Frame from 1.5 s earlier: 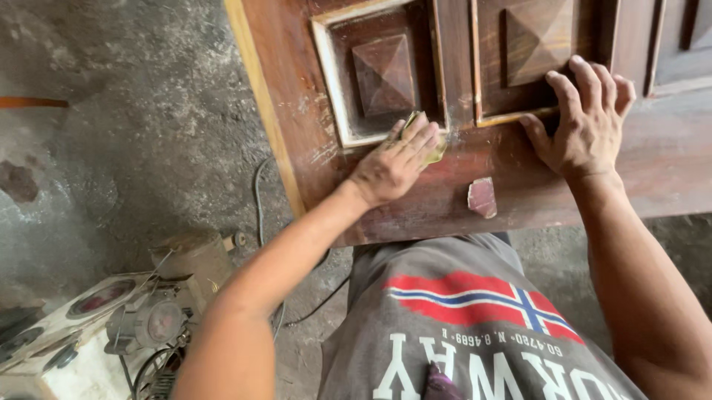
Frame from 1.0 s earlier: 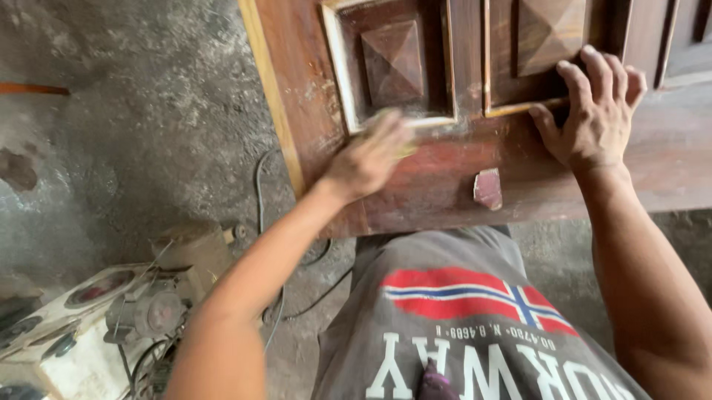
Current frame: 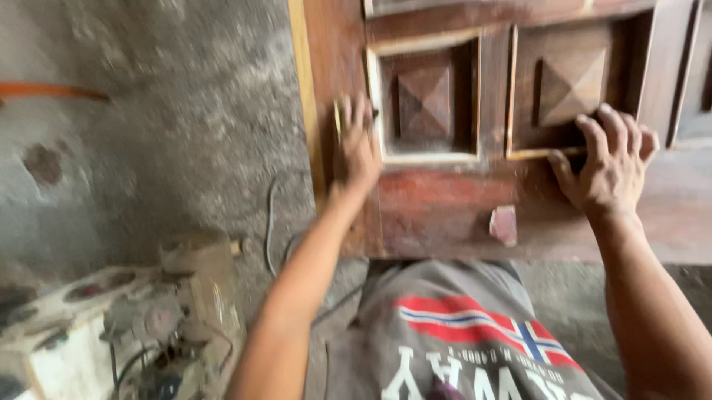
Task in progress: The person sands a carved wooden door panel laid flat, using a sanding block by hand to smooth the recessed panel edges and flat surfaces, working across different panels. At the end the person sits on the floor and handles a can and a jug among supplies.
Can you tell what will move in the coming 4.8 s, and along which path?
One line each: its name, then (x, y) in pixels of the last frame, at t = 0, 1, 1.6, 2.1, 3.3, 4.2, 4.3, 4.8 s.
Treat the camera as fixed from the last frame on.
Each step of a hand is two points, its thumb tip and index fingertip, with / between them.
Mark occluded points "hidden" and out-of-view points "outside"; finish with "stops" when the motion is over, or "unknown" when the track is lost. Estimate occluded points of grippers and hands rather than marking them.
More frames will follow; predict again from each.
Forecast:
folded yellow and dark grey sandpaper: (354, 118) (428, 44) (371, 166) (453, 186) (591, 155) (581, 148) (556, 147) (536, 154)
left hand: (374, 108)/(380, 99) (426, 65)/(437, 42) (346, 165)/(354, 166) (411, 202)/(401, 187) (361, 179)/(318, 186) stops
right hand: (554, 157)/(583, 129) (550, 156)/(583, 126) (562, 140)/(591, 112) (447, 193)/(435, 179) (594, 162)/(575, 152) (555, 150)/(541, 142) (556, 147)/(544, 142) (557, 155)/(540, 150)

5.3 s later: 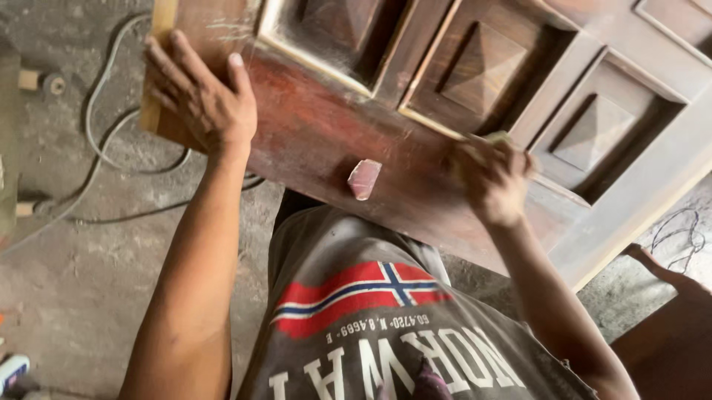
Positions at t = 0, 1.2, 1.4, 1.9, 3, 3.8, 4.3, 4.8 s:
folded yellow and dark grey sandpaper: (485, 147) (510, 136) (518, 174) (511, 149) (516, 150) (540, 120) (517, 148) (556, 148)
left hand: (232, 57)/(169, 28) (232, 48)/(168, 21) (231, 50)/(166, 25) (237, 44)/(166, 16) (384, 55)/outside (386, 51)/outside (386, 48)/outside (380, 43)/outside
right hand: (452, 162)/(450, 147) (519, 147)/(515, 142) (500, 169)/(499, 164) (503, 150)/(514, 152) (519, 118)/(531, 134) (522, 119)/(533, 132) (514, 125)/(528, 140) (555, 132)/(562, 141)

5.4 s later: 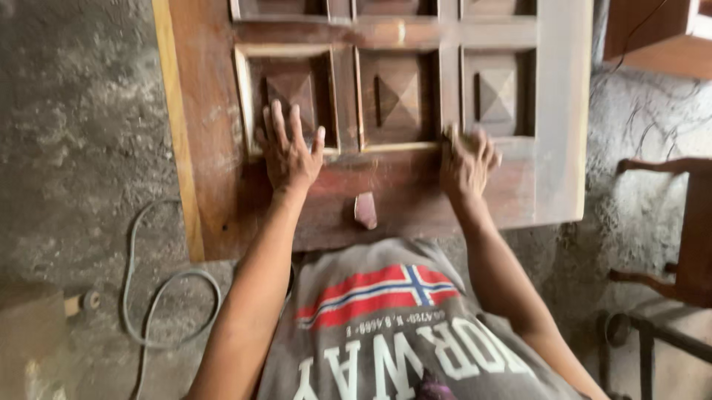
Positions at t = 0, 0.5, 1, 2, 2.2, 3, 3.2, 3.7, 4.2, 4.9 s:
folded yellow and dark grey sandpaper: (454, 137) (445, 151) (465, 208) (305, 50) (305, 49) (259, 47) (278, 50) (269, 54) (257, 53) (314, 23)
left hand: (322, 126)/(294, 101) (323, 128)/(294, 99) (205, 163)/(180, 153) (200, 164)/(189, 182) stops
right hand: (445, 137)/(451, 117) (439, 159)/(444, 142) (465, 206)/(467, 218) (311, 63)/(305, 46) (302, 62)/(293, 47) (261, 52)/(263, 42) (269, 54)/(278, 47) (259, 57)/(265, 49) (260, 50)/(266, 45) (299, 27)/(300, 22)

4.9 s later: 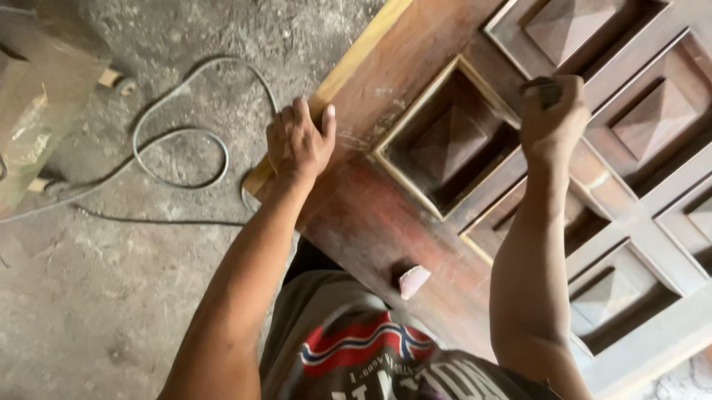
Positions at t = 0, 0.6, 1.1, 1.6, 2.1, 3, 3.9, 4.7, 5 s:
folded yellow and dark grey sandpaper: (543, 92) (481, 50) (511, 81) (496, 321) (393, 281) (390, 272) (374, 260) (438, 231) (463, 241)
left hand: (331, 108)/(304, 108) (329, 108)/(304, 110) (332, 104)/(304, 106) (334, 96)/(307, 84) (372, 281)/(405, 220) (388, 259)/(400, 261) (370, 251)/(387, 258) (429, 229)/(449, 222) (456, 254)/(480, 252)
right hand: (527, 82)/(532, 77) (479, 62)/(497, 62) (493, 82)/(505, 81) (494, 313)/(502, 320) (399, 288)/(406, 282) (405, 287)/(417, 270) (382, 281)/(388, 284) (513, 309)/(536, 318) (519, 319)/(538, 325)

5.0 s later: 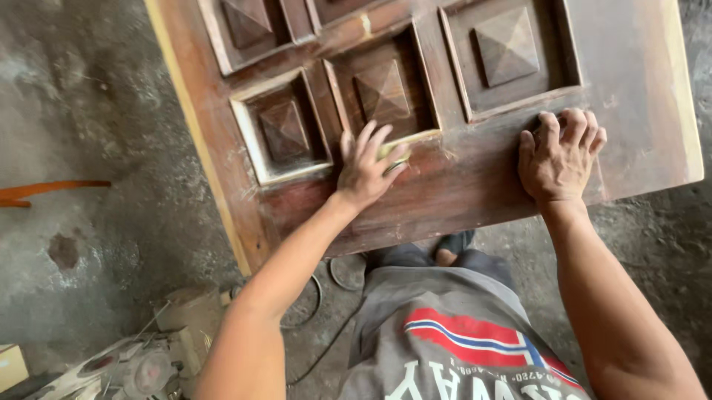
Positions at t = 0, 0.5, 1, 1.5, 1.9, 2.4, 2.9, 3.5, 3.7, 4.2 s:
folded yellow and dark grey sandpaper: (392, 157) (430, 147) (416, 160) (366, 169) (389, 166) (311, 166) (311, 216) (442, 211) (515, 165) (476, 136)
small maroon sandpaper piece: hidden hidden hidden (553, 140) (553, 144) (552, 148) (560, 137) (444, 170) (446, 176) (307, 209)
left hand: (405, 168)/(410, 148) (425, 164)/(433, 146) (415, 175)/(423, 157) (390, 173)/(397, 162) (417, 167)/(422, 155) (317, 175)/(316, 169) (314, 216)/(315, 210) (433, 206)/(430, 204) (482, 199)/(456, 171) (314, 199)/(289, 200)
right hand: (526, 141)/(544, 125) (533, 146)/(549, 126) (541, 150)/(555, 131) (546, 156)/(557, 133) (542, 152)/(555, 130) (532, 152)/(569, 122) (536, 140)/(577, 109) (465, 218)/(438, 187) (514, 168)/(497, 162) (502, 141)/(474, 129)

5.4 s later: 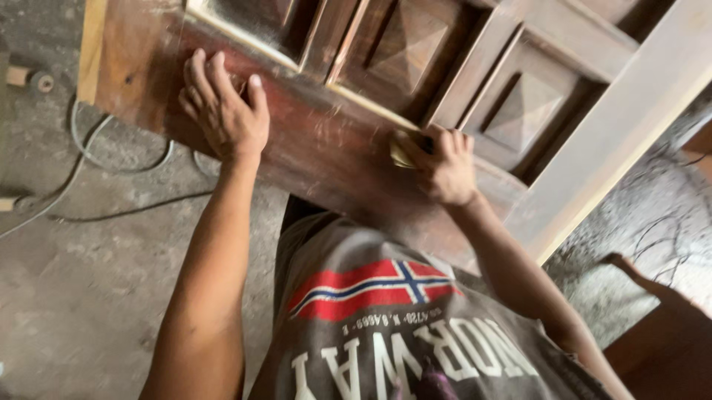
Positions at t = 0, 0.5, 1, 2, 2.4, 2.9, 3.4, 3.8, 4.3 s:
folded yellow and dark grey sandpaper: (408, 149) (428, 152) (394, 135) (389, 135) (426, 151) (440, 133) (369, 91) (346, 73) (385, 89)
right hand: (422, 163)/(409, 140) (426, 156)/(401, 129) (419, 147)/(395, 126) (402, 139)/(374, 111) (436, 154)/(413, 128) (426, 135)/(427, 140) (378, 97)/(393, 113) (356, 86)/(364, 84) (375, 96)/(366, 83)

